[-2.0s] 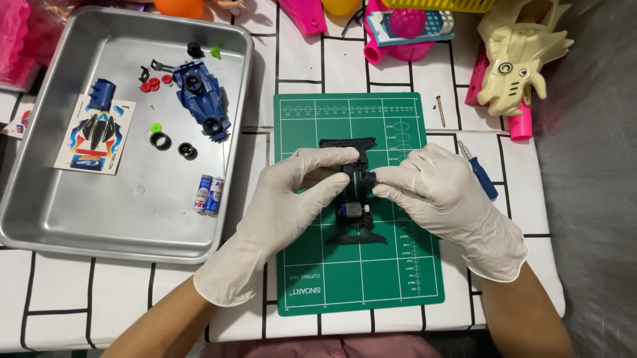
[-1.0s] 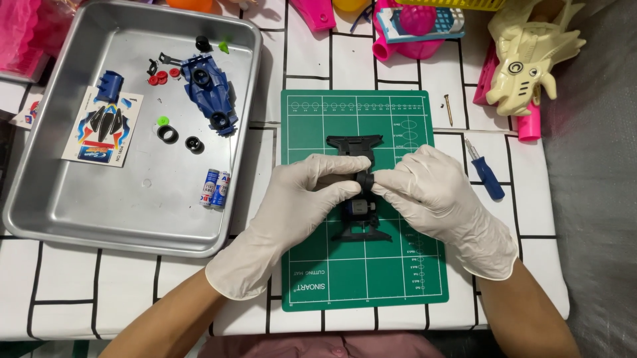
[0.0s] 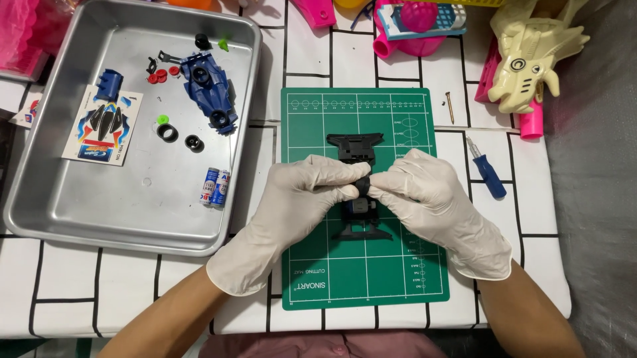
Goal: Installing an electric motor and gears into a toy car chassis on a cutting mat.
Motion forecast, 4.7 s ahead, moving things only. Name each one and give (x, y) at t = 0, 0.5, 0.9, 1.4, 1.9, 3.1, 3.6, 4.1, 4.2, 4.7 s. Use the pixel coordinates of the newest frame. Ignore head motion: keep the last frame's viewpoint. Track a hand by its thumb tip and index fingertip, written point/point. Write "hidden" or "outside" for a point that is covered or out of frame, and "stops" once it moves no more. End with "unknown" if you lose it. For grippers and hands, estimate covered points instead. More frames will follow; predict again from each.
left hand: (366, 195)/(365, 169) (363, 196)/(360, 169) (372, 197)/(373, 164) (357, 195)/(358, 175) (358, 195)/(358, 170) (361, 206)/(362, 177) (363, 205)/(364, 178) (367, 191)/(373, 159) (365, 196)/(369, 163) (367, 192)/(368, 153)

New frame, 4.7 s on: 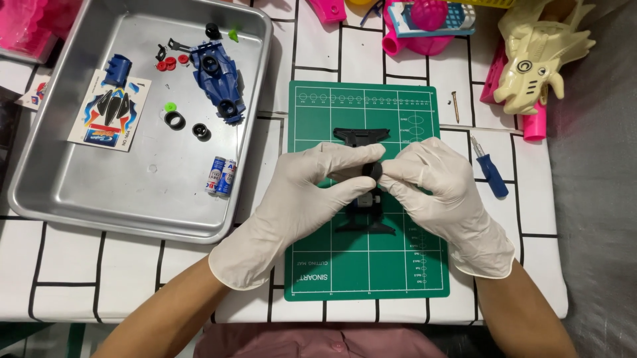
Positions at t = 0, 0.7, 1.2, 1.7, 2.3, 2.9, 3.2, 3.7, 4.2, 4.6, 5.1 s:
black wheel with metal axle: (372, 171) (396, 154) (399, 155) (378, 174) (408, 160) (415, 196) (407, 202) (406, 204) (406, 205) (403, 206) (401, 207)
small green gear: (170, 106) (170, 106) (170, 106) (170, 106) (169, 107) (164, 92) hidden hidden hidden hidden hidden
left hand: (376, 184)/(379, 145) (383, 200)/(384, 147) (380, 198)/(380, 161) (349, 184)/(366, 168) (125, 120)/(175, 104) (162, 99)/(163, 91) (352, 198)/(365, 195) (371, 201)/(364, 207) (377, 203)/(373, 208) (365, 238)/(383, 200) (363, 236)/(380, 203)
right hand: (380, 174)/(374, 173) (381, 170)/(386, 160) (379, 167)/(388, 158) (386, 177)/(381, 165) (424, 157)/(415, 155) (427, 199)/(418, 197) (423, 201)/(413, 200) (420, 204)/(410, 205) (414, 205)/(409, 209) stops

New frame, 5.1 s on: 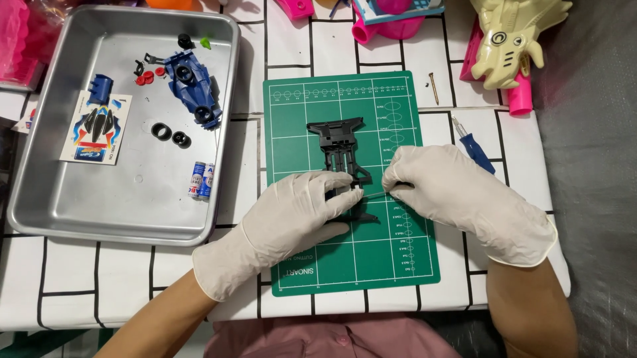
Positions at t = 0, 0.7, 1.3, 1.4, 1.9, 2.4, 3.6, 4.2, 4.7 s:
black toy car chassis: (342, 167) (342, 167) (339, 170) (338, 171) (331, 158) (317, 158) (305, 153) (297, 149) (296, 153)
black wheel with metal axle: (382, 194) (381, 195) (377, 194) (375, 194) (366, 190) (361, 187) (345, 185) (334, 180) (330, 186)
small green gear: hidden hidden (351, 193) (348, 195) (342, 195) (338, 189) (322, 182) hidden hidden
left hand: (345, 226)/(357, 191) (343, 225)/(354, 190) (348, 199)/(316, 142) (346, 195)/(313, 138) (338, 195)/(323, 163) (339, 194)/(335, 142) (325, 189)/(324, 146) (321, 184)/(310, 154) (319, 186)/(314, 149)
right hand: (394, 192)/(388, 195) (391, 191)/(387, 198) (388, 189)/(388, 199) (386, 190)/(385, 200) (375, 190)/(377, 197) (371, 189)/(368, 189) (373, 178)/(359, 178) (350, 177)/(338, 179) (342, 184)/(334, 184)

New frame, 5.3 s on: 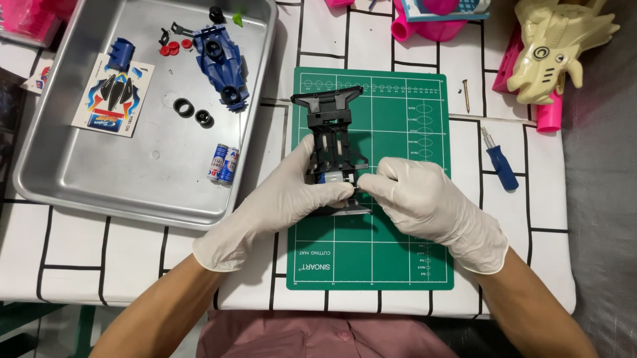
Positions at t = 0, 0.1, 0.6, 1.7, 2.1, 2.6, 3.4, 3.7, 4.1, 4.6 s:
black wheel with metal axle: (356, 188) (357, 189) hidden (368, 185) (361, 186) (368, 185) (381, 183) (385, 178) (382, 180) (381, 182)
left hand: (354, 186)/(347, 150) (354, 188)/(346, 157) (360, 196)/(344, 160) stops
right hand: (384, 182)/(370, 190) (390, 180)/(371, 187) (366, 189)/(350, 194) (373, 187)/(359, 178) (369, 185)/(357, 185) (371, 186)/(359, 184) (374, 197)/(361, 179) (380, 195)/(368, 168) (380, 197)/(374, 168) (378, 198)/(373, 172)

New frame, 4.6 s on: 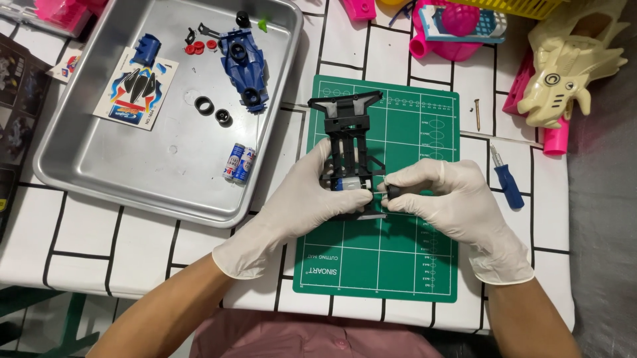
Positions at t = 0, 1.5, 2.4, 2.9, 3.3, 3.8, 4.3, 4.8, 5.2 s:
black toy car chassis: (350, 155) (354, 158) (350, 158) (351, 157) (355, 156) (373, 156) (397, 146) (400, 143) (401, 142)
black wheel with metal axle: (393, 191) (391, 193) (381, 194) (380, 193) (384, 190) (396, 201) hidden hidden hidden
black wheel hub: (224, 118) (224, 118) (224, 118) (224, 118) (224, 118) (224, 118) (246, 127) (274, 139) (302, 150)
left hand: (373, 197)/(356, 165) (358, 187)/(362, 168) (372, 199)/(356, 165) (373, 196)/(357, 161) (362, 182)/(359, 162) (383, 196)/(362, 159) (235, 98)/(245, 75) (225, 125)/(224, 110) (319, 175)/(318, 133)
right hand: (389, 207)/(386, 181) (388, 208)/(383, 182) (384, 205)/(381, 181) (385, 203)/(382, 179) (391, 192)/(391, 159) (384, 172)/(369, 154) (387, 178)/(388, 148) (389, 172)/(392, 143) (395, 163)/(394, 139)

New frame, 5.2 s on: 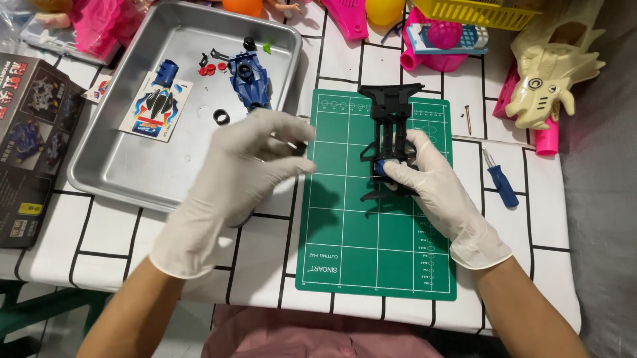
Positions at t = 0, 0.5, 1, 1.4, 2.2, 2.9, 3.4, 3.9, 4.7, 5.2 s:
black toy car chassis: (390, 142) (401, 133) (395, 135) (394, 136) (392, 138) (389, 139) (388, 140) stops
black wheel hub: (297, 148) (359, 166) (360, 168) (360, 169) (359, 172) stops
left hand: (313, 171)/(310, 134) (363, 173)/(366, 152) (363, 177)/(367, 159) (363, 180)/(364, 159) (362, 179)/(362, 158) (362, 184)/(360, 162) stops
right hand: (384, 162)/(385, 141) (390, 156)/(397, 133) (385, 157)/(390, 134) (384, 157)/(390, 135) (380, 159)/(390, 137) (376, 159)/(386, 137) (377, 162)/(385, 140) (373, 164)/(383, 142) stops

